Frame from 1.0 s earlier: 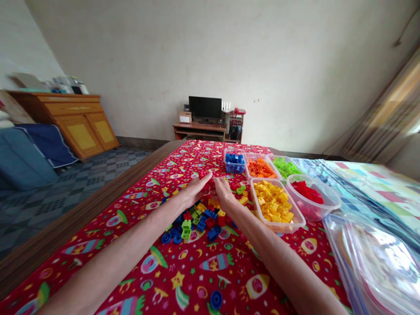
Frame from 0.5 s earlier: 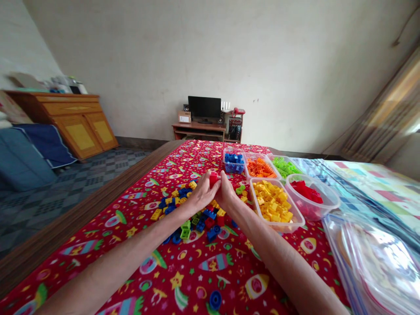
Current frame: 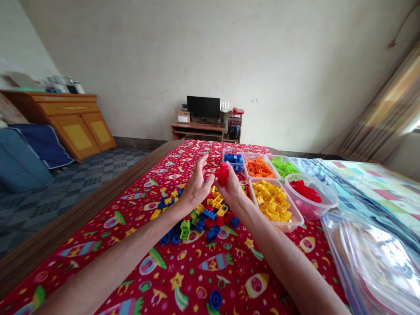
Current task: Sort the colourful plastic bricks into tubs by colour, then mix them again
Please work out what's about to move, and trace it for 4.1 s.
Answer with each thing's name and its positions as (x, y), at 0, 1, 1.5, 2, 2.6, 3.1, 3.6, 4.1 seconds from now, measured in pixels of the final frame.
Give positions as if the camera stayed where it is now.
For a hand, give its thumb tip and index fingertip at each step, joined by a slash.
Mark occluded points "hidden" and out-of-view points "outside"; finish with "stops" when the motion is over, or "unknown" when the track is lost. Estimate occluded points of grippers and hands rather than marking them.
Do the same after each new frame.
second handful of red bricks: hidden hidden hidden hidden hidden (211, 206) (210, 205) (213, 188)
left hand: (213, 176)/(209, 156) (210, 177)/(213, 170) (208, 195)/(214, 193) (208, 198)/(210, 200) (206, 198)/(209, 197) (210, 209)/(210, 214) (210, 210)/(209, 209) (215, 190)/(214, 187)
right hand: (226, 162)/(222, 166) (312, 165)/(310, 169) (228, 177)/(226, 181) (232, 201)/(227, 203) (230, 205)/(224, 205) (218, 217)/(210, 218) (220, 212)/(214, 213) (212, 187)/(213, 189)

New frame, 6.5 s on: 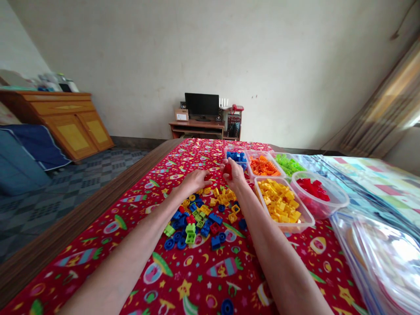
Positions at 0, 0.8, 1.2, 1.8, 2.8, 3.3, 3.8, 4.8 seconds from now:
second handful of red bricks: (228, 170) (220, 174) (222, 172) (218, 171) (215, 173) (212, 175) (216, 176) (223, 175)
left hand: (210, 182)/(208, 181) (208, 185)/(207, 182) (212, 179)/(205, 183) (214, 192)/(210, 192) unknown
right hand: (228, 157)/(225, 162) (220, 173)/(218, 174) (220, 170)/(218, 170) (216, 168)/(216, 169) (218, 159)/(216, 170) (209, 164)/(212, 166) (211, 166)/(217, 165) (221, 167)/(226, 165)

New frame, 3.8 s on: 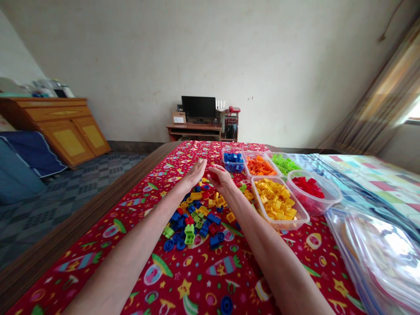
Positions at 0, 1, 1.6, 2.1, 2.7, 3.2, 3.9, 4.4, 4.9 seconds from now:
second handful of red bricks: (213, 177) (221, 176) (211, 178) (222, 167) (318, 154) hidden hidden hidden hidden
pile of mixed-colour bricks: (199, 216) (199, 216) (199, 216) (199, 216) (199, 216) (199, 216) (200, 208) (200, 212) (199, 213)
left hand: (206, 161)/(209, 163) (205, 183)/(203, 180) (214, 171)/(210, 175) (211, 164)/(212, 166) (212, 169)/(214, 167) (212, 170)/(215, 170) (202, 167)/(205, 167) (198, 186)/(199, 190) (192, 217)/(196, 212)
right hand: (208, 168)/(214, 166) (218, 168)/(223, 167) (208, 168)/(214, 168) (217, 161)/(223, 161) (303, 161)/(307, 156) (312, 154)/(312, 158) (180, 249)/(175, 234) (226, 197)/(216, 198) (227, 228)/(223, 224)

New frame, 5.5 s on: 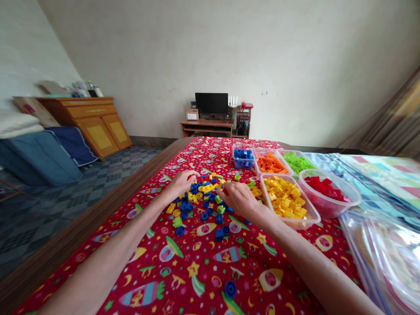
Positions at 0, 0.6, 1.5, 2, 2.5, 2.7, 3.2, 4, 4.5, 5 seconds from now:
third handful of red bricks: hidden hidden (222, 185) (222, 190) (226, 187) (230, 187) (229, 186) (266, 161) (253, 169) (247, 172)
left hand: (194, 176)/(199, 177) (202, 180)/(202, 182) (210, 179)/(207, 179) (223, 175)/(220, 178) (224, 165)/(231, 165) (229, 171)/(235, 164) (220, 159)/(224, 147) (243, 184)/(250, 184) (235, 164)/(237, 159) (249, 170)/(253, 158)
right hand: (219, 192)/(226, 194) (227, 195)/(222, 196) (217, 185)/(217, 188) (227, 176)/(220, 182) (232, 175)/(224, 179) (231, 171)/(226, 176) (224, 176)/(226, 177) (263, 149)/(269, 155) (248, 159)/(250, 162) (241, 159)/(244, 164)

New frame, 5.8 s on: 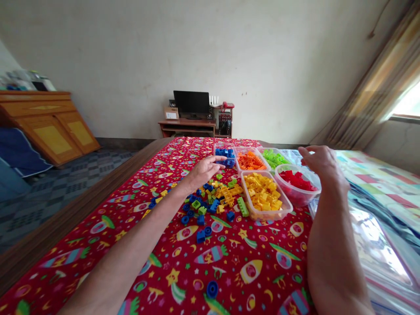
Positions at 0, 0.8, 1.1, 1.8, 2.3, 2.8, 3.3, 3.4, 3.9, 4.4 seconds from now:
first handful of yellow bricks: hidden hidden hidden hidden hidden (220, 184) (221, 172) (214, 177) (231, 163) hidden
pile of mixed-colour bricks: (203, 203) (203, 203) (190, 204) (198, 197) (201, 202) stops
left hand: (223, 166)/(227, 161) (163, 197)/(165, 182) (169, 247)/(163, 209) (225, 236)/(236, 224) (211, 186)/(214, 187) (198, 183)/(202, 181) (201, 188)/(200, 189) (199, 185)/(199, 186) (196, 180)/(199, 182) (205, 189)/(207, 186)
right hand: (298, 150)/(298, 157) (207, 186)/(207, 192) (214, 176)/(216, 183) (227, 161)/(228, 168) (228, 167)/(227, 172) (222, 188)/(219, 182) (219, 180)/(216, 174) (212, 184)/(209, 178) (222, 164)/(222, 170) (229, 190)/(224, 191)

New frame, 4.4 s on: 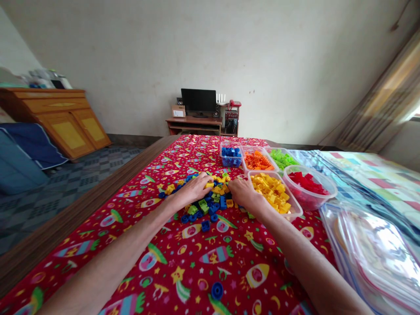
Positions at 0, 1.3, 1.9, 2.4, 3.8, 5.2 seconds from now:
second handful of yellow bricks: hidden (213, 184) (217, 176) (214, 176) (250, 159) hidden
left hand: (211, 188)/(213, 184) (205, 192)/(205, 191) (213, 177)/(211, 181) (215, 164)/(214, 169) (208, 158)/(209, 152) (206, 157)/(213, 154)
right hand: (235, 189)/(230, 191) (222, 188)/(219, 188) (221, 174)/(220, 172) (214, 172)/(214, 173) (241, 159)/(243, 158) (288, 174)/(281, 175)

